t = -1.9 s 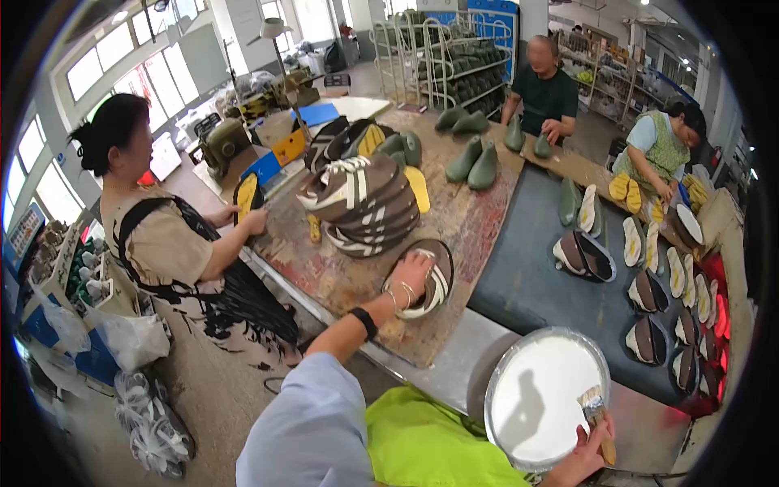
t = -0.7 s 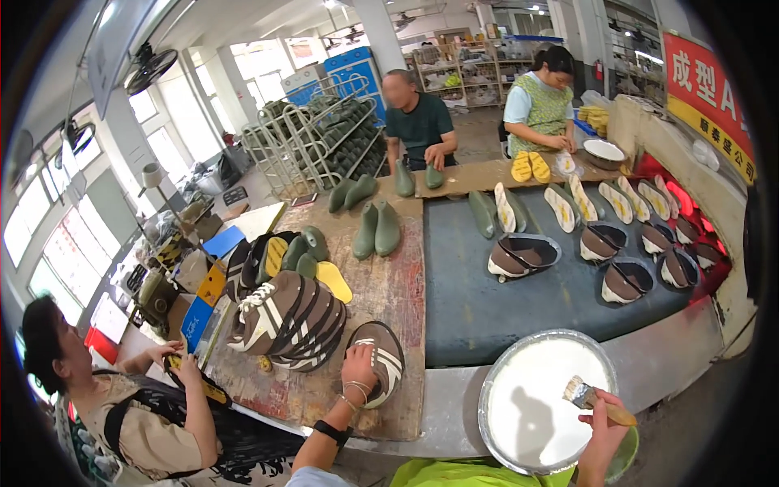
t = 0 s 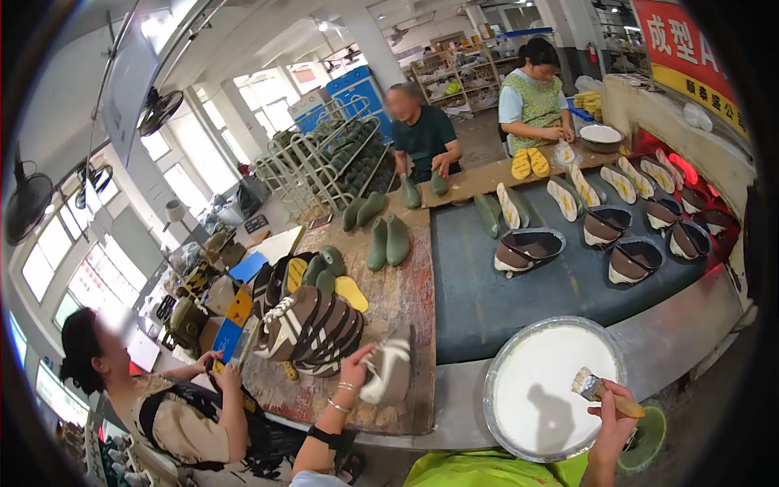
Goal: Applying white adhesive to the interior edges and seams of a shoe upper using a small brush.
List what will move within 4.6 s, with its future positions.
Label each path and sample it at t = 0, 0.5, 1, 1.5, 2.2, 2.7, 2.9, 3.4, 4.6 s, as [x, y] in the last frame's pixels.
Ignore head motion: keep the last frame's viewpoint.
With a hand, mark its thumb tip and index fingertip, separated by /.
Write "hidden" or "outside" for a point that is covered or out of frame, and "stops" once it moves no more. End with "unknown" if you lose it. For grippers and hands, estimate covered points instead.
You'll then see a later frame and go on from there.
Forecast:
small wooden-handled brush: [606, 393] [608, 399] [566, 385] [579, 374] [555, 365] [576, 391] [564, 401] [575, 368] [558, 396]
brown shoe upper with cream stripes: [386, 371] [405, 363] [419, 391] [462, 389] [487, 411] [468, 374] [470, 380] [480, 381] [498, 351]
left hand: [367, 361]/[375, 347] [367, 382]/[390, 368] [405, 407]/[395, 386] [445, 392]/[450, 381] [480, 399]/[485, 398] [452, 371]/[460, 368] [448, 366]/[457, 364] [468, 393]/[471, 379] [486, 375]/[490, 373]
right hand: [610, 392]/[609, 384] [614, 397]/[613, 388] [558, 382]/[557, 381] [571, 375]/[571, 375] [548, 365]/[546, 362] [567, 388]/[567, 387] [557, 393]/[553, 396] [576, 357]/[571, 359] [551, 392]/[550, 388]

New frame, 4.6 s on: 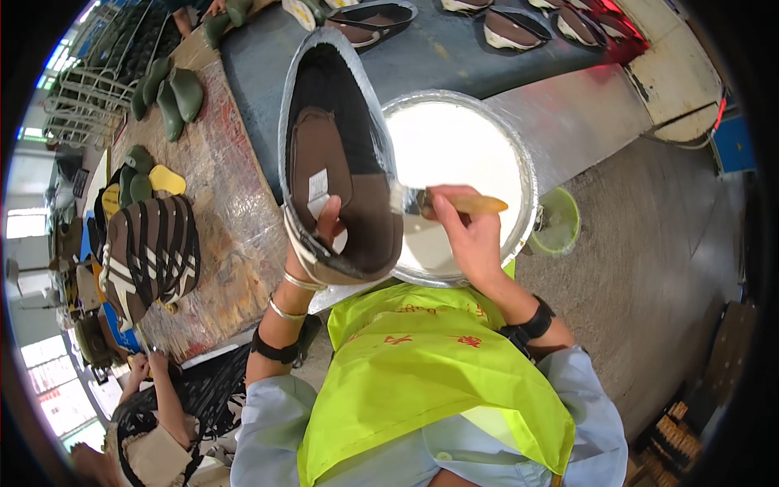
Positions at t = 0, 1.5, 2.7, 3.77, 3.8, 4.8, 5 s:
small wooden-handled brush: [448, 202] [445, 194] [470, 176] [495, 177] [502, 173] [517, 147] [508, 147]
brown shoe upper with cream stripes: [338, 164] [322, 173] [276, 152] [334, 50] [340, 51] [439, 58] [439, 58]
left hand: [335, 202]/[341, 195] [328, 169]/[325, 156] [316, 175]/[331, 169] [308, 78]/[315, 76] [305, 68]/[316, 67] [196, 180]/[198, 170] [106, 267]/[100, 241]
right hand: [436, 199]/[432, 193] [437, 195]/[429, 194] [456, 185]/[449, 173] [485, 183]/[485, 173] [492, 178]/[492, 168] [518, 143]/[507, 138] [510, 144]/[501, 136]

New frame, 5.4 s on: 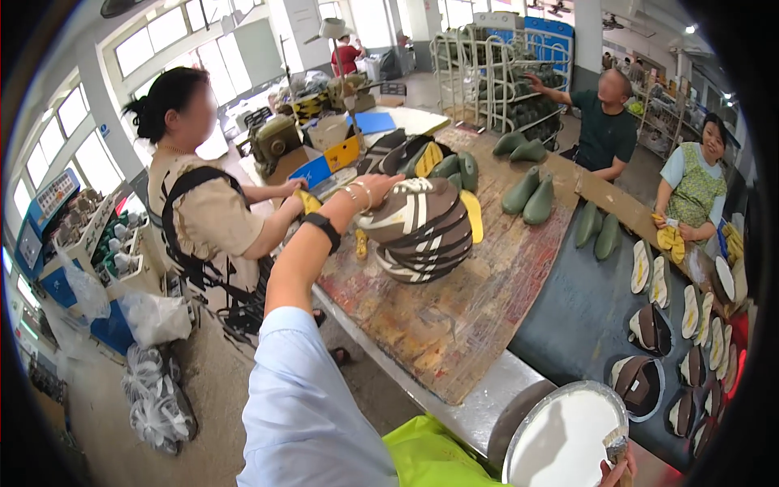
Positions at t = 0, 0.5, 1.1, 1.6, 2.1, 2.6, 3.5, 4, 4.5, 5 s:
small wooden-handled brush: [617, 457] [617, 466] [615, 482] [616, 470] [608, 485] [585, 448] [586, 463] [608, 441] [580, 455] [620, 445]
brown shoe upper with cream stripes: [408, 207] [392, 218] [464, 330] [464, 327] [474, 333] [501, 398] [513, 398] [508, 401] [524, 396] [524, 426]
left hand: [379, 196]/[404, 175] [365, 256]/[369, 228] [461, 337]/[482, 320] [464, 331]/[485, 313] [467, 316]/[481, 308] [485, 401]/[507, 384] [515, 385]/[518, 387] [507, 388]/[513, 383] [507, 389]/[522, 366] [509, 437]/[520, 432]
right hand: [623, 462]/[625, 455] [623, 464]/[621, 455] [620, 483]/[617, 478] [622, 467]/[616, 462] [618, 479]/[621, 470] [582, 444]/[581, 440] [584, 459]/[581, 457] [606, 435]/[606, 431] [578, 449]/[578, 445] [617, 442]/[622, 435]

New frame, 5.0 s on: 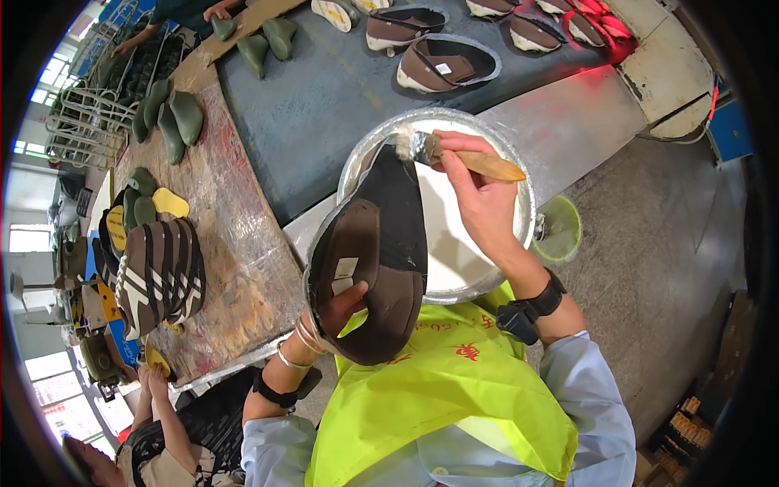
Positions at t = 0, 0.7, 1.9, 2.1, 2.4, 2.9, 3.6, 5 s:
small wooden-handled brush: [460, 155] [460, 197] [476, 197] [476, 196] [474, 196] stops
brown shoe upper with cream stripes: [369, 253] [342, 203] [303, 235] [304, 234] [303, 235] [301, 240] [310, 238] [300, 251]
left hand: [363, 286]/[368, 266] [337, 232]/[332, 212] [316, 255]/[302, 247] [316, 256]/[304, 247] [318, 258]/[306, 248] [314, 259]/[304, 256] [324, 260]/[320, 257] [308, 269]/[306, 248]
right hand: [449, 159]/[445, 147] [456, 197]/[450, 188] [478, 192]/[473, 181] [477, 192]/[472, 181] [476, 193]/[471, 180] stops

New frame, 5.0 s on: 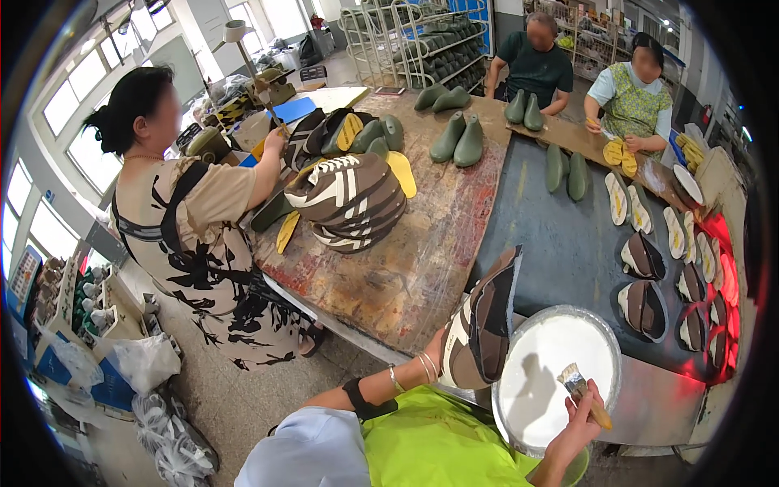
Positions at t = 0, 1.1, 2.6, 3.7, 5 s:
small wooden-handled brush: [584, 394] [570, 372] [589, 377] [575, 389] [628, 391]
brown shoe upper with cream stripes: [482, 323] [541, 325] [563, 327] [544, 295] [594, 232]
left hand: [478, 338]/[483, 324] [494, 341]/[506, 333] [521, 327]/[526, 307] [525, 312]/[534, 295] [527, 236]/[526, 239]
right hand: [592, 393]/[592, 382] [563, 366]/[564, 360] [581, 375]/[588, 368] [569, 389]/[572, 381] [631, 389]/[631, 382]

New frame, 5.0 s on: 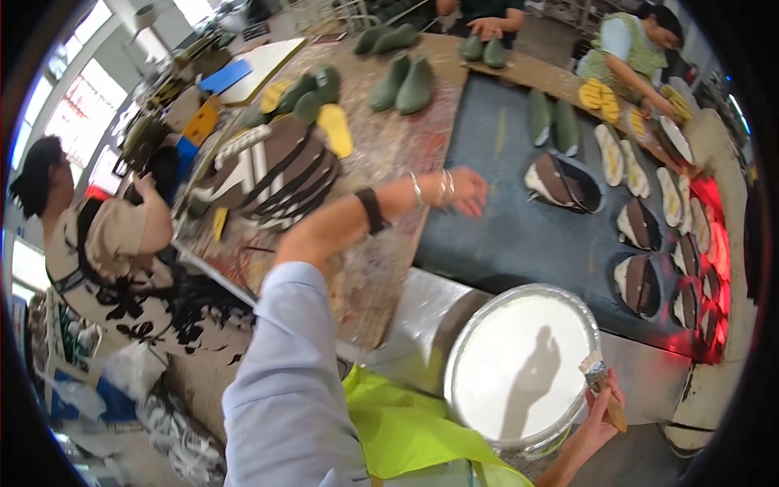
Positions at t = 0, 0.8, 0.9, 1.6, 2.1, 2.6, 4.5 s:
small wooden-handled brush: [604, 390] [585, 413] [581, 413] [540, 373] [573, 379] hidden [565, 387]
brown shoe upper with cream stripes: [253, 161] [243, 150] [219, 128] [398, 294] [390, 307] [394, 270] [402, 290]
left hand: [487, 194]/[487, 194] [204, 145]/[228, 106] [182, 139]/[196, 95] [362, 298]/[370, 276] [380, 293]/[387, 264] [367, 298]/[398, 283] [378, 320]/[408, 316]
right hand: [607, 390]/[608, 379] [590, 415]/[593, 401] [588, 415]/[590, 401] [534, 370]/[532, 366] [568, 374]/[568, 366] unknown

